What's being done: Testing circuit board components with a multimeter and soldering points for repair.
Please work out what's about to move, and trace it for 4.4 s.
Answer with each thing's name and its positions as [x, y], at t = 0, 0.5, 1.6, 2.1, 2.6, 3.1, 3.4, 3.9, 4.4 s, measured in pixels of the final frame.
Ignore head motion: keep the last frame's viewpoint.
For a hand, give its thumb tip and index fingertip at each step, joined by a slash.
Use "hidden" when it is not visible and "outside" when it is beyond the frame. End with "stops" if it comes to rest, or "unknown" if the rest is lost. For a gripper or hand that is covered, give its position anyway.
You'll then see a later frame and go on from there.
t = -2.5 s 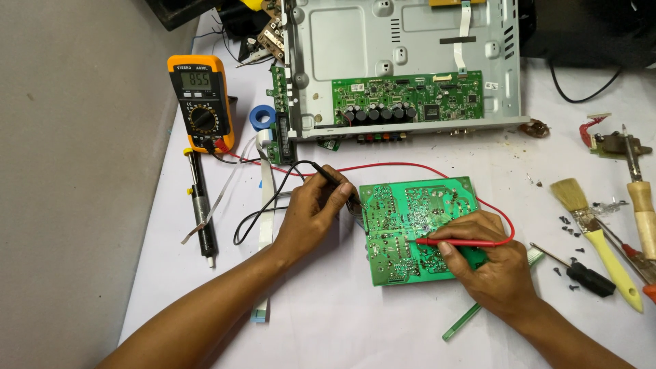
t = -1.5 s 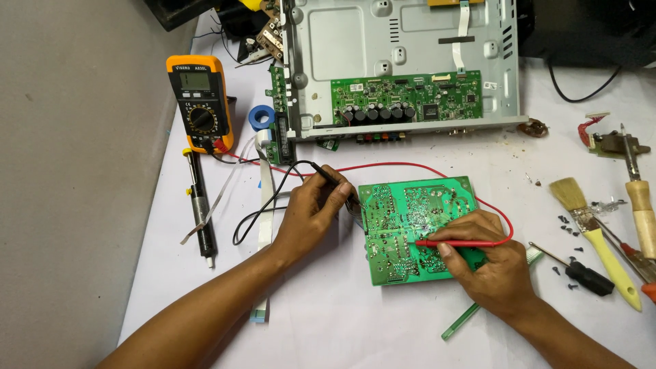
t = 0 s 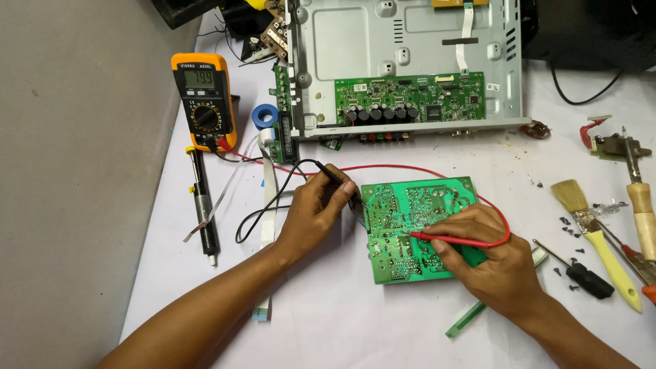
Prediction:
red multimeter probe: [447, 239] [444, 237] [445, 239] [444, 238] [446, 243] [497, 126] [444, 201] [432, 230] [430, 229]
right hand: [434, 240]/[430, 230] [434, 241]/[426, 230] [433, 241]/[425, 232] [433, 241]/[426, 232] [437, 244]/[429, 234] [494, 124]/[478, 124] [436, 207]/[424, 203] [420, 234]/[411, 232] [417, 233]/[408, 234]

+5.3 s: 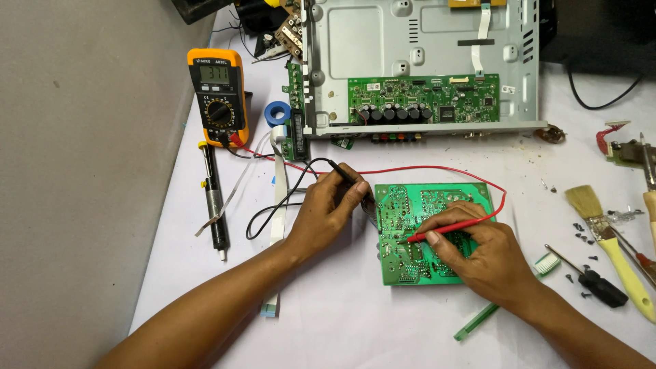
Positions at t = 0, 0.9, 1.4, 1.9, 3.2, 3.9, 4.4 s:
red multimeter probe: [443, 231] [441, 230] [441, 229] [441, 229] [441, 229] [503, 172] [521, 189]
right hand: [429, 235]/[420, 234] [429, 234]/[421, 232] [430, 233]/[422, 231] [430, 234]/[423, 232] [430, 232]/[422, 231] [494, 171]/[483, 185] [507, 186]/[506, 187]

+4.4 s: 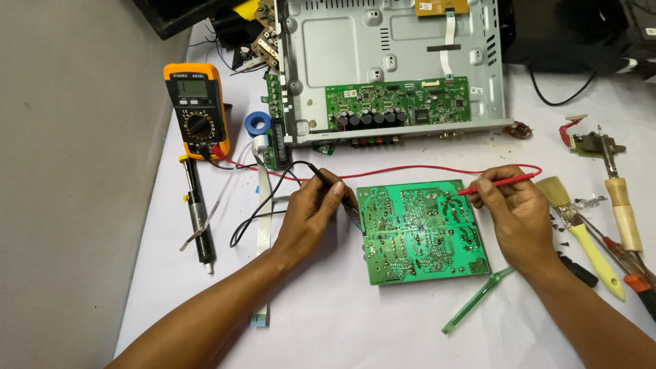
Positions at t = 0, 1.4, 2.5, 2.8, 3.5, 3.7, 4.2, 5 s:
green power supply circuit board: [421, 232] [421, 232] [427, 226] [445, 240] [443, 238] [428, 236] [408, 243] [409, 236]
red multimeter probe: [494, 184] [518, 192] [529, 201] [546, 201] [548, 205] [534, 204] [491, 211] [506, 196]
black multimeter probe: [328, 183] [318, 182] [310, 212] [338, 315] [330, 318] [297, 198] [308, 186] [307, 180]
left hand: [342, 184]/[347, 200] [325, 177]/[334, 188] [367, 222]/[325, 217] [355, 270]/[347, 290] [361, 248]/[374, 249] [364, 220]/[314, 207] [356, 215]/[317, 192] [318, 179]/[337, 192]
right hand: [481, 182]/[481, 183] [505, 188]/[485, 189] [487, 234]/[523, 226] [504, 238]/[542, 238] [507, 242]/[537, 244] [489, 248]/[525, 231] [458, 232]/[476, 215] [507, 190]/[472, 200]

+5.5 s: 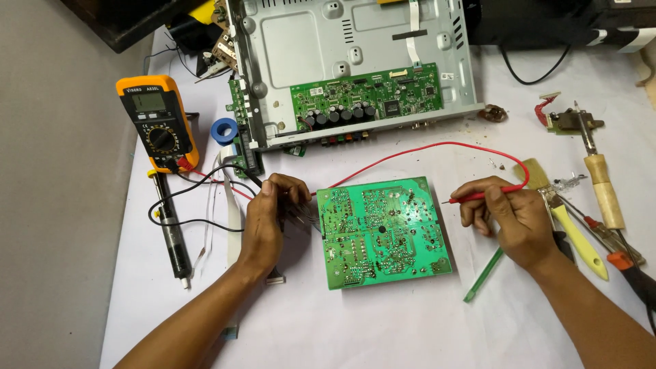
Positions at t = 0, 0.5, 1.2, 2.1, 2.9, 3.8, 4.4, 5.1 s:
red multimeter probe: [483, 195] [455, 199] [475, 208] [475, 191] [450, 211] [468, 220] [466, 203] [466, 201]
black multimeter probe: [264, 188] [268, 190] [273, 191] [277, 190] [293, 197] [300, 202] [298, 199] [285, 185]
green toothbrush: [495, 259] [487, 271] [503, 268] [505, 263] [524, 221] [523, 214] stops
left hand: [266, 184]/[295, 203] [272, 187]/[299, 201] [270, 181]/[296, 203] [283, 183]/[305, 197] [315, 205]/[311, 201] [317, 208]/[315, 208] [312, 202]/[309, 199] [296, 183]/[296, 187]
right hand: [489, 189]/[456, 197] [450, 201]/[439, 195] [479, 212]/[456, 215] [475, 189]/[470, 190] [453, 208]/[443, 207] [470, 217]/[459, 222] [466, 199]/[463, 197] [469, 196]/[459, 198]

